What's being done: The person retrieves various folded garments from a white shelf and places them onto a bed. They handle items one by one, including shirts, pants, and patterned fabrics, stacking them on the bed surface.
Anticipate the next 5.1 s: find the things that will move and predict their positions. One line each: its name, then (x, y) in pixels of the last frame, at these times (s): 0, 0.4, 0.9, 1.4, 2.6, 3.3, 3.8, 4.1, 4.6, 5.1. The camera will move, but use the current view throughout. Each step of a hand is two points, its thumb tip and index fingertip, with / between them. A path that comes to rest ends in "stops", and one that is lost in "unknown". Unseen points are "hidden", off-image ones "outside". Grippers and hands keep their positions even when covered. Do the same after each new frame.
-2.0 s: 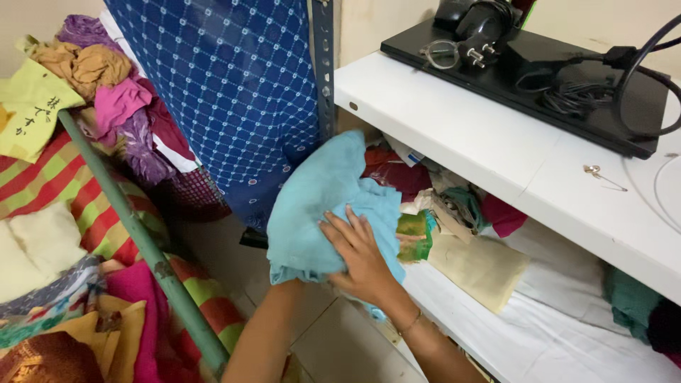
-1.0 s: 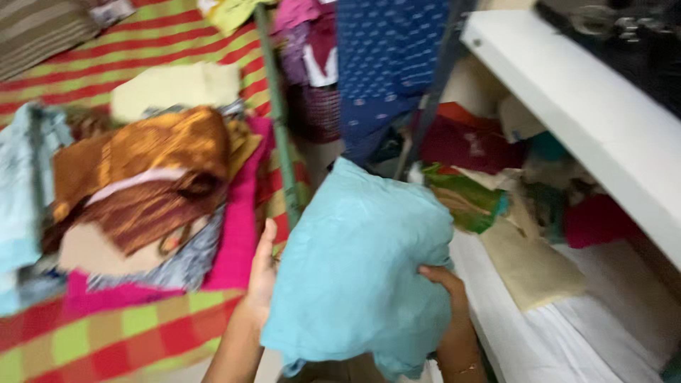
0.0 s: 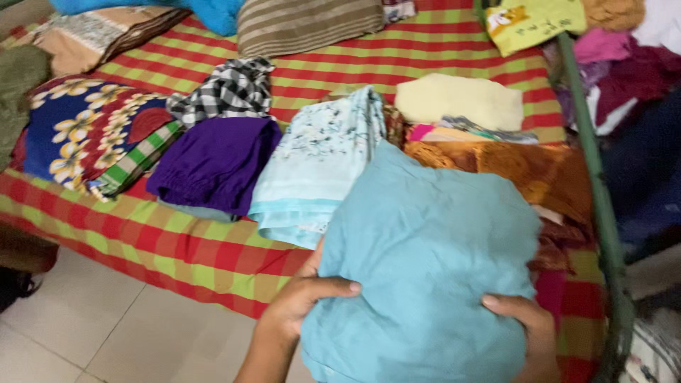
light blue folded garment: (420, 271) (267, 174) (233, 165) (212, 170) stops
left hand: (354, 296)/(350, 229) (216, 174)/(208, 118) (247, 179)/(231, 160) (302, 189)/(292, 166) outside outside outside outside outside (673, 284)/outside
right hand: (481, 316)/(492, 292) (310, 160)/(314, 125) (281, 175)/(276, 152) (317, 202)/(313, 177) outside outside outside outside outside outside

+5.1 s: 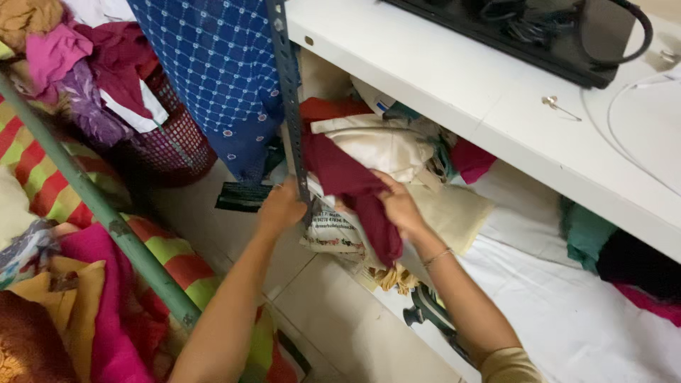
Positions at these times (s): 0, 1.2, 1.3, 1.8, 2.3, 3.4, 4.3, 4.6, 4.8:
maroon folded cloth: (353, 189) (500, 283) (522, 268) (519, 231) (501, 239) (293, 342) outside outside outside
left hand: (306, 206)/(296, 180) (416, 232)/(436, 219) (446, 217)/(465, 202) (468, 220)/(463, 198) (448, 257)/(449, 227) outside outside outside outside
right hand: (377, 196)/(366, 174) (520, 253)/(507, 231) (564, 233)/(546, 210) (508, 269)/(508, 244) (492, 230)/(493, 209) (346, 308)/(332, 271) outside outside outside

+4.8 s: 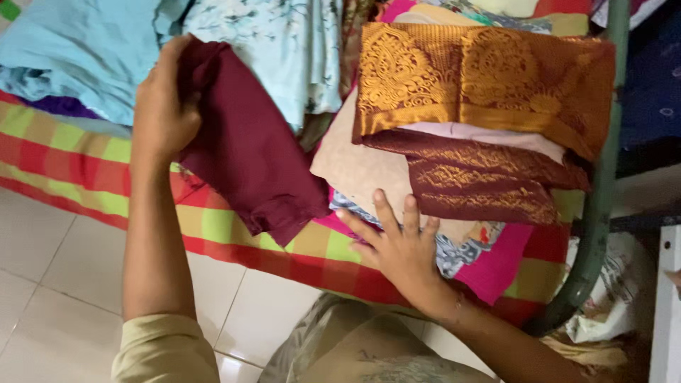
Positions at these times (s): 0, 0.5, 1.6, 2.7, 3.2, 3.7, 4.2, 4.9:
maroon folded cloth: (250, 144) (248, 156) (297, 152) (419, 190) (406, 178) stops
stack of fabrics with gold brocade top: (468, 144) (450, 118) (453, 43) stops
left hand: (190, 94)/(185, 37) (191, 107)/(180, 56) (244, 133)/(276, 81) (416, 196)/(412, 165) (556, 277)/(569, 232) outside (670, 286)/outside outside
right hand: (360, 233)/(342, 208) (379, 190)/(354, 181) (369, 164)/(389, 109) (438, 205)/(457, 175) (539, 326)/(566, 291) (675, 336)/outside outside outside

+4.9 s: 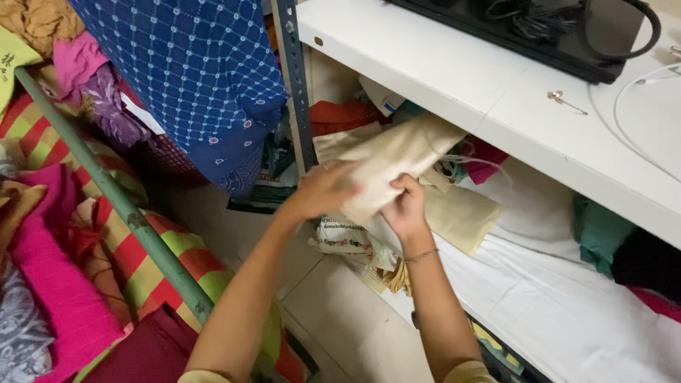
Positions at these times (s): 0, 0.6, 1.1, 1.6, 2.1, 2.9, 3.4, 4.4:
cream satin cloth with frayed edge: (392, 165) (429, 231) (420, 241) (390, 263) (190, 337) outside (133, 338) (133, 338)
pale yellow folded cloth: (463, 216) (463, 216) (463, 216) (463, 216) (463, 216) (463, 216) (463, 216) (444, 193)
left hand: (364, 194)/(357, 162) (375, 235)/(364, 207) (385, 236)/(395, 235) (360, 271)/(359, 250) (149, 333)/(166, 292) (82, 377)/(76, 348) (243, 314)/(248, 290) (433, 250)/(434, 228)
right hand: (398, 180)/(395, 177) (476, 246)/(468, 237) (388, 255)/(391, 247) (437, 262)/(458, 229) (235, 359)/(221, 334) outside/(164, 380) (271, 374)/(260, 340) (463, 219)/(477, 223)

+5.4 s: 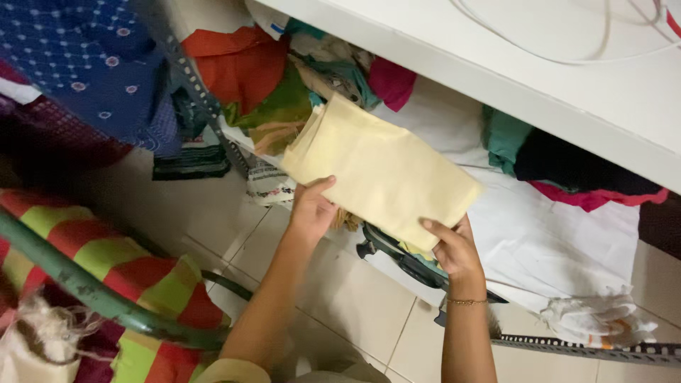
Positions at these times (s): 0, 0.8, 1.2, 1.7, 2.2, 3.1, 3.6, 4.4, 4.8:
pale yellow folded cloth: (378, 172) (60, 294) outside outside outside outside stops
red-orange cloth: (236, 66) (236, 66) (236, 66) (236, 66) (236, 66) (236, 66) (236, 66) (251, 81) (253, 98)
green and gold cloth: (271, 115) (271, 115) (271, 115) (271, 115) (271, 115) (271, 115) (271, 115) (271, 115) (276, 152)
left hand: (332, 178)/(332, 171) outside outside outside outside (102, 340)/(63, 315) (249, 189)/(245, 168) (231, 162)/(223, 127) (228, 165)/(216, 133)
right hand: (425, 221)/(438, 192) (99, 268)/(114, 211) outside outside outside/(9, 347) (109, 353)/(87, 332) (268, 190)/(261, 176) (267, 102)/(278, 103) (301, 106)/(297, 108)

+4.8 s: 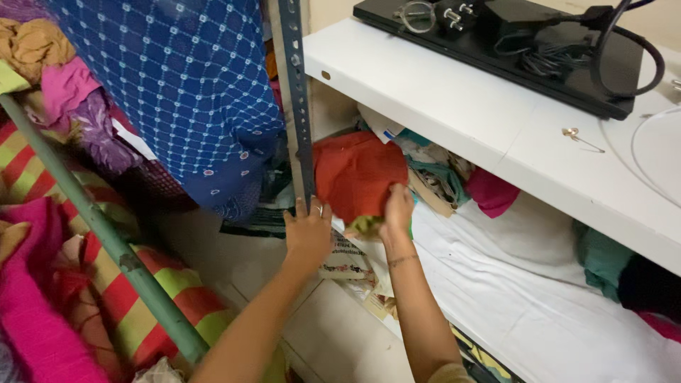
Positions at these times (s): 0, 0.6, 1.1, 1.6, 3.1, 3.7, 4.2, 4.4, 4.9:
red-orange cloth: (360, 176) (367, 201) (365, 205) (360, 249) outside outside outside outside outside
green and gold cloth: (366, 226) hidden hidden (382, 183) stops
left hand: (327, 234)/(323, 203) (327, 244)/(322, 219) (327, 243)/(323, 223) (333, 238)/(312, 177) outside outside outside outside outside
right hand: (396, 187)/(390, 187) (397, 205)/(429, 195) (402, 191)/(410, 190) (392, 226)/(413, 218) outside outside outside outside outside/(99, 382)

